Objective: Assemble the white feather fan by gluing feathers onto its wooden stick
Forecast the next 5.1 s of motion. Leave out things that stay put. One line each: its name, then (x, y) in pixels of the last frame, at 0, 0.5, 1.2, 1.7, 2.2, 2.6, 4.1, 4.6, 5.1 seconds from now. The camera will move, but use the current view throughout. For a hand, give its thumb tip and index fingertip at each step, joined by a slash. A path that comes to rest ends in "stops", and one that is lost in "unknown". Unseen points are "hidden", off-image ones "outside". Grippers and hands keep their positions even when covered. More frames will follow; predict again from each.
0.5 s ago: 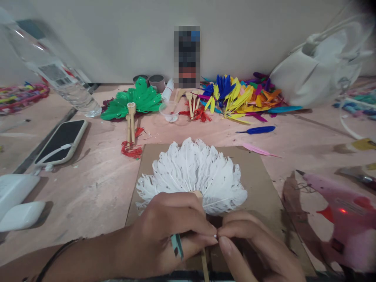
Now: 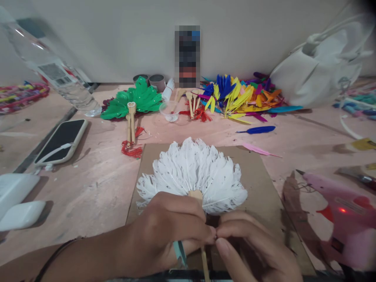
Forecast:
teal tweezers: (180, 253) (182, 256) (186, 246) (192, 269) outside outside (177, 197) (176, 198) (173, 226)
left hand: (212, 238)/(216, 245) (211, 241)/(215, 245) (217, 242)/(219, 248) (215, 262)/(209, 264) outside (227, 280)/(225, 271) (203, 196)/(195, 198) (205, 201)/(198, 202) (215, 239)/(202, 235)
right hand: (220, 237)/(219, 243) (218, 234)/(217, 246) (222, 241)/(222, 251) (221, 247)/(226, 253) (223, 266)/(214, 258) (229, 268)/(239, 278) unknown

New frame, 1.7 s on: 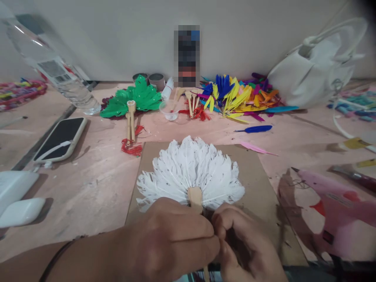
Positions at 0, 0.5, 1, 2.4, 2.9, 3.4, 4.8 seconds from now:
teal tweezers: (191, 261) outside (203, 274) (177, 192) (176, 193) (173, 219) hidden
left hand: (213, 252)/(208, 256) (220, 275)/(222, 277) (224, 270)/(223, 262) (202, 191)/(194, 194) (204, 196)/(197, 197) (214, 230)/(201, 227) (210, 226)/(222, 220)
right hand: (219, 240)/(223, 245) (220, 258)/(213, 251) (226, 259)/(235, 268) unknown

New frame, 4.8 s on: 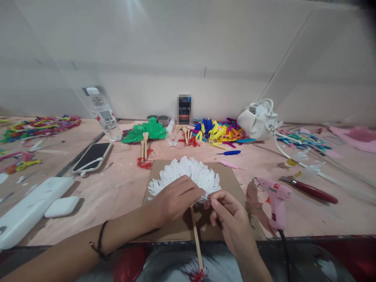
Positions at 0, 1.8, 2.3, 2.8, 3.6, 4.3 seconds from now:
teal tweezers: hidden (191, 197) (195, 198) (197, 207) (197, 210) (197, 211)
pink hot glue gun: (276, 193) (276, 193) (278, 194) (252, 216) (246, 217) (244, 217)
left hand: (199, 199)/(206, 198) (197, 186)/(197, 190) (200, 190)/(200, 195) (202, 197)/(204, 201) (201, 201)/(205, 203) (202, 202)/(206, 204)

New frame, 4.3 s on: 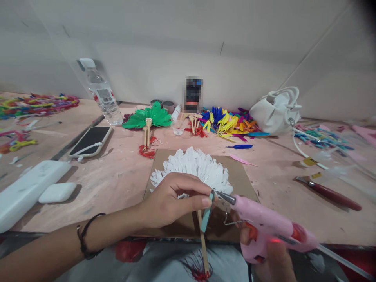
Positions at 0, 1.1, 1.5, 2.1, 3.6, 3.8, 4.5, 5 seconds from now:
teal tweezers: (207, 212) (202, 210) (201, 208) (191, 204) (182, 170) (177, 168) hidden hidden
pink hot glue gun: (266, 224) (266, 220) (266, 219) (304, 202) (297, 201) stops
left hand: (213, 202)/(218, 204) (211, 200)/(214, 201) (210, 197)/(212, 200) (206, 191)/(206, 195) (190, 161)/(189, 164) (186, 153)/(185, 158) (178, 151)/(181, 153) (172, 153)/(173, 156)
right hand: (273, 242)/(252, 240) (268, 237)/(249, 226) (263, 236)/(248, 225) (288, 201)/(281, 209) unknown

